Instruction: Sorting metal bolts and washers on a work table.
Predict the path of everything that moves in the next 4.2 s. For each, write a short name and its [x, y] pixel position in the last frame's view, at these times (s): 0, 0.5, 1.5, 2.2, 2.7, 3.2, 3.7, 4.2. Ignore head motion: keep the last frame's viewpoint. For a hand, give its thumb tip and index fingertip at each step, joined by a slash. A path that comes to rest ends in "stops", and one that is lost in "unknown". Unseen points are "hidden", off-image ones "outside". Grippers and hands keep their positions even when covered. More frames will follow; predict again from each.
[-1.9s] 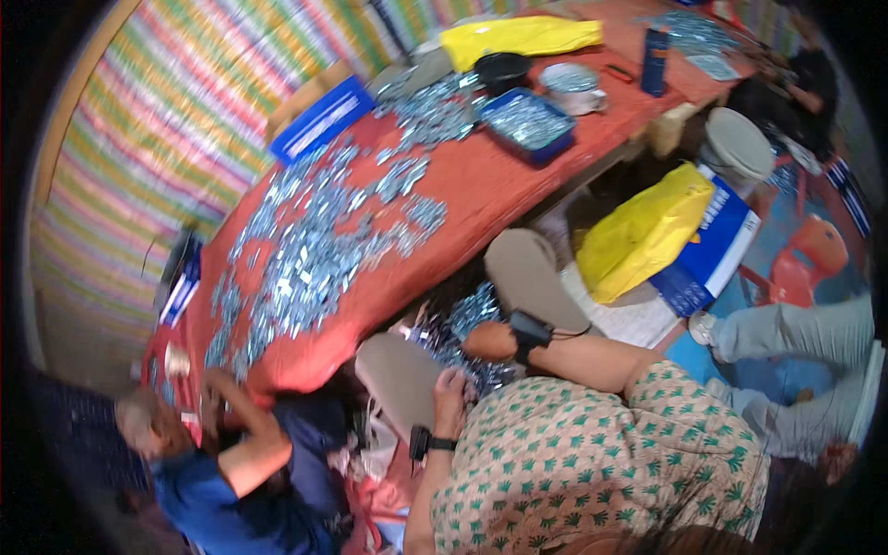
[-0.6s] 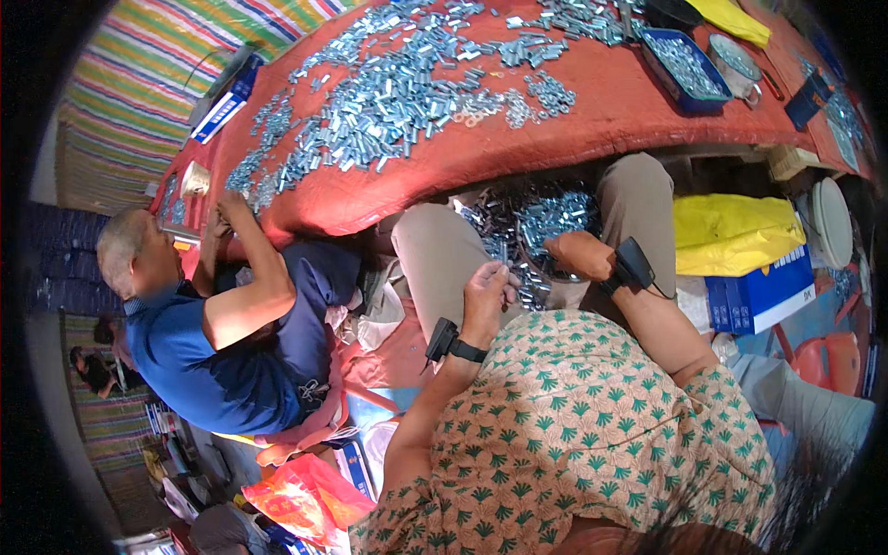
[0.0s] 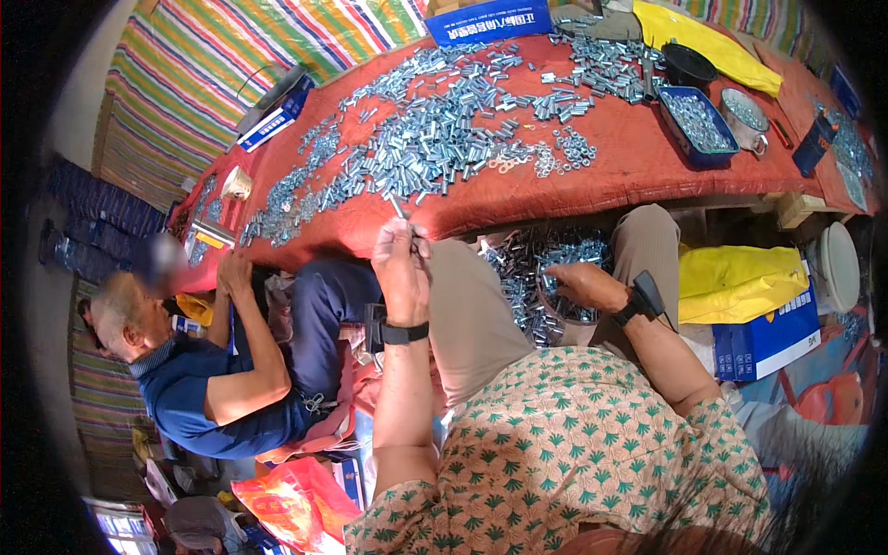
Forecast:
metal sleeve anchor bolt: [400, 211] [419, 161] [510, 192] [486, 182] [503, 186] [506, 191] [498, 183] [504, 184]
left hand: [403, 223]/[408, 223] [417, 169]/[420, 170] [505, 197]/[507, 200] [483, 187]/[489, 193] [498, 192]/[504, 198] [502, 197]/[508, 201] [491, 191]/[499, 195] [500, 192]/[504, 197]
right hand: [565, 287]/[553, 274] [496, 176]/[492, 172] [528, 183]/[520, 174] [509, 171]/[500, 157] [512, 168]/[505, 151] [510, 177]/[502, 156] [554, 149]/[547, 125] [555, 161]/[545, 147]

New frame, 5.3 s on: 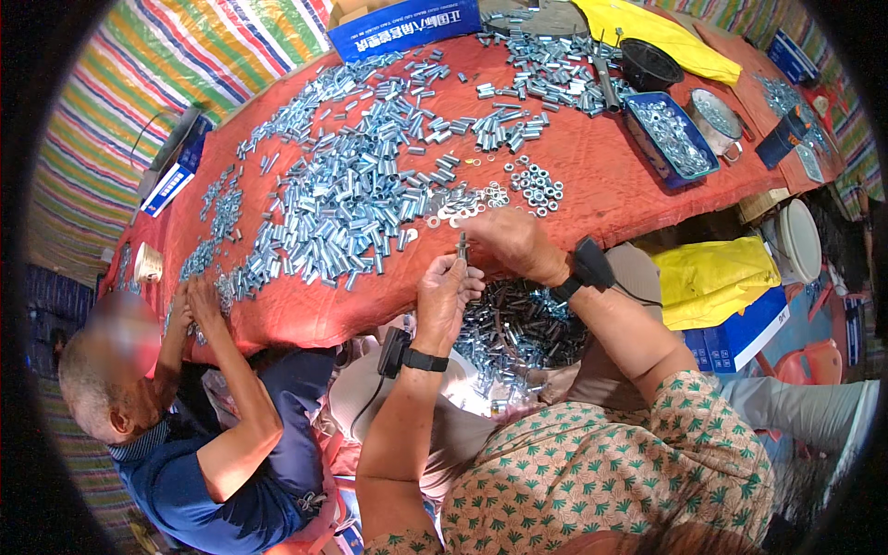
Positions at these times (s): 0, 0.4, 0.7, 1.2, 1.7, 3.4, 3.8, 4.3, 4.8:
metal sleeve anchor bolt: [462, 250] [466, 247] [466, 249] [479, 244] [485, 247] [477, 246] [460, 253] [429, 250] [448, 279]
handful of metal bolts: hidden hidden hidden hidden hidden hidden hidden [460, 247] [482, 238]
flat metal washer: [462, 247] [466, 247] [466, 247] hidden hidden hidden hidden [429, 250] [459, 277]
metal hex nut: hidden hidden [487, 196] [484, 228] [488, 230] [481, 227] [459, 240] [427, 241] [465, 276]
left hand: [460, 259]/[465, 262] [462, 259]/[467, 260] [462, 259]/[469, 262] [473, 260]/[478, 265] [481, 257]/[485, 266] [474, 253]/[479, 260] [459, 261]/[466, 266] [435, 259]/[439, 261] [423, 278]/[431, 276]
right hand: [485, 232]/[471, 218] [519, 184]/[510, 164] [492, 206]/[483, 181] [486, 241]/[466, 202] [493, 238]/[470, 205] [480, 232]/[466, 189] [468, 243]/[455, 195] [468, 248]/[466, 199] [481, 236]/[482, 197]

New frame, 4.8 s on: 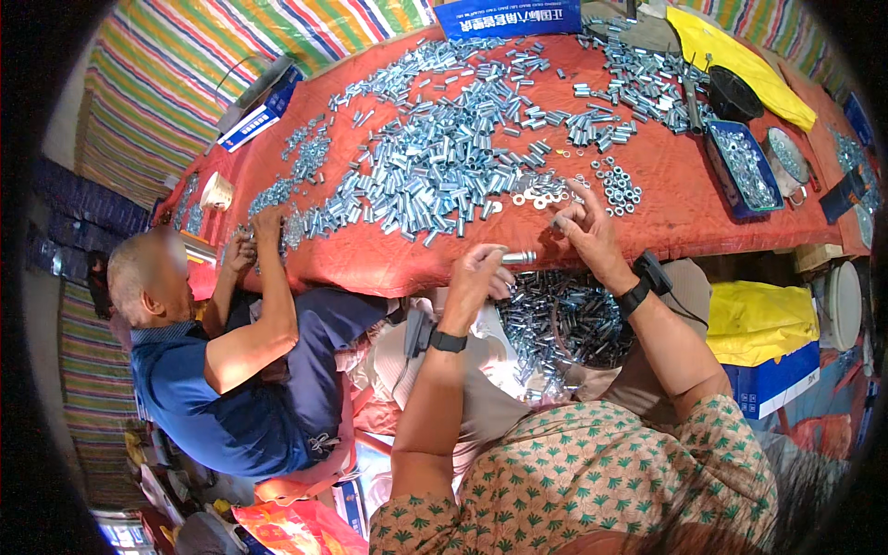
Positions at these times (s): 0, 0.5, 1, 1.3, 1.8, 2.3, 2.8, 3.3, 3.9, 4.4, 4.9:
metal sleeve anchor bolt: [518, 257] [480, 211] [467, 188] [491, 192] [530, 200] hidden hidden hidden hidden hidden hidden
handful of metal bolts: [558, 223] [554, 222] [558, 218] [560, 220] [566, 223] [609, 185] [611, 178] [596, 181] [580, 189] [562, 201] [576, 215]
left hand: [496, 251]/[502, 251] [488, 219]/[474, 205] [481, 193]/[465, 184] [490, 211]/[478, 204] [533, 212]/[514, 193] [549, 205]/[534, 184] [573, 128]/[570, 126] [591, 123]/[586, 123] [502, 103]/[501, 111] [481, 104]/[473, 105] [508, 96]/[497, 98]
right hand: [558, 221]/[564, 186] [556, 223]/[551, 197] [563, 211]/[559, 190] [563, 213]/[558, 192] [560, 213]/[556, 198] [616, 180]/[612, 166] [617, 168]/[613, 158] [603, 168]/[597, 160] [588, 176]/[579, 169] [574, 189]/[564, 182] [573, 206]/[562, 199]

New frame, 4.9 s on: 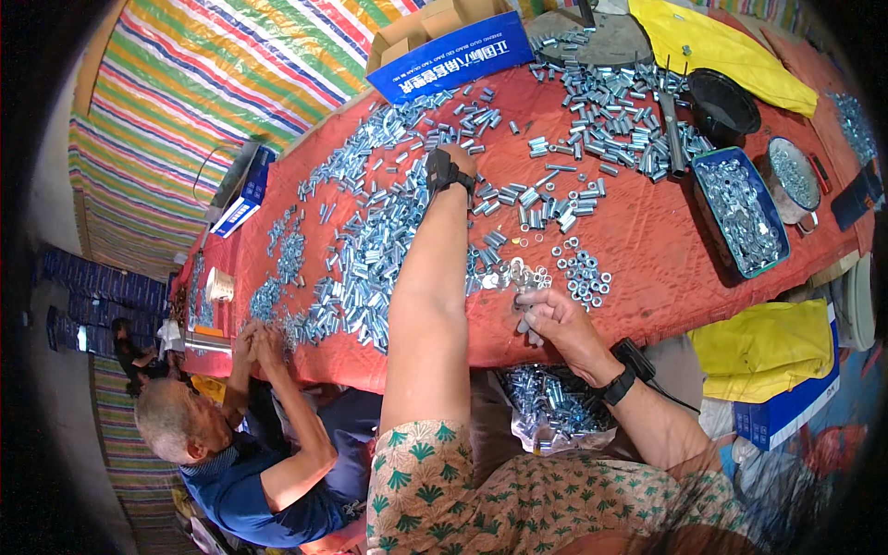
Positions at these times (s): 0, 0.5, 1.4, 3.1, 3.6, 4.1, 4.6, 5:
handful of metal bolts: [529, 325] [515, 337] [495, 350] [487, 278] [495, 259] [473, 283] [453, 307] [468, 323]
left hand: [458, 155]/[447, 159] [454, 159]/[444, 156] [449, 191]/[432, 183] [477, 257]/[465, 237] [490, 267]/[479, 242] [454, 274]/[496, 275] [439, 290]/[449, 290] [465, 308]/[470, 300]
right hand: [522, 318]/[513, 306] [510, 332]/[503, 319] [495, 349]/[488, 335] [498, 275]/[503, 241] [495, 260]/[499, 251] [487, 302]/[483, 292] [513, 277]/[505, 257] [522, 264]/[508, 252]

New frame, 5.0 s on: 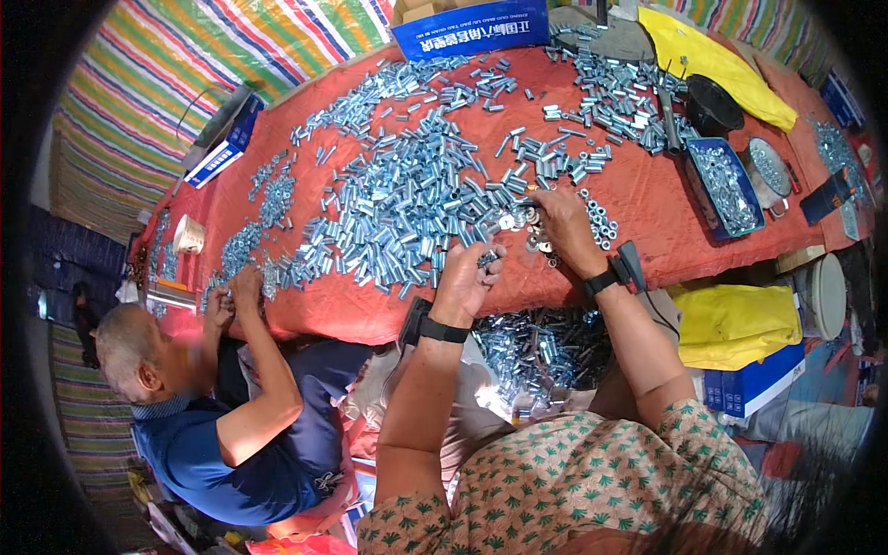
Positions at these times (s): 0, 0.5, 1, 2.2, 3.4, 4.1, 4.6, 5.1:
handful of metal bolts: [488, 258] [482, 254] [490, 258] [465, 248] hidden [437, 257] [445, 255] [473, 261]
left hand: [488, 242]/[491, 237] [479, 230]/[486, 234] [483, 233]/[484, 237] [466, 227]/[468, 221] [503, 241]/[508, 241] [426, 227]/[436, 227] [436, 226]/[446, 225] [470, 231]/[475, 232]
right hand: [543, 208]/[533, 194] [546, 195]/[536, 186] [531, 196]/[526, 196] [527, 192]/[527, 190] [517, 227]/[520, 225] [529, 219]/[525, 213] [491, 219]/[485, 213] [479, 213]/[472, 200]

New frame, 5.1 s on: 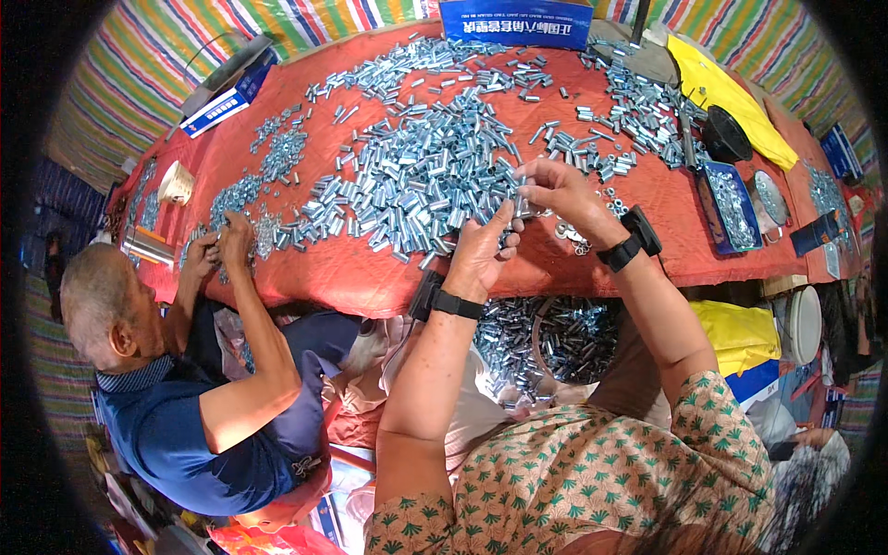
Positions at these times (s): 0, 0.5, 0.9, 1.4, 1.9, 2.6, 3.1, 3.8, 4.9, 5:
handful of metal bolts: [505, 237] [490, 234] [497, 248] hidden hidden hidden [493, 245] [498, 256] stops
metal sleeve anchor bolt: hidden hidden hidden hidden [527, 212] [531, 207] [509, 210] [515, 218] stops
left hand: [508, 206]/[510, 208] [492, 203]/[495, 206] [511, 218]/[506, 221] [518, 231]/[509, 230] [522, 229]/[517, 230] [523, 220]/[519, 230] [504, 215]/[506, 216] [505, 228]/[507, 232] stops
right hand: [520, 189]/[513, 177] [519, 215]/[519, 212] [545, 195]/[542, 184] [554, 191]/[547, 187] [540, 217]/[533, 210] [540, 219]/[529, 185] [607, 171]/[607, 156] [567, 226]/[561, 199] [554, 227]/[542, 203] [555, 226]/[543, 202]

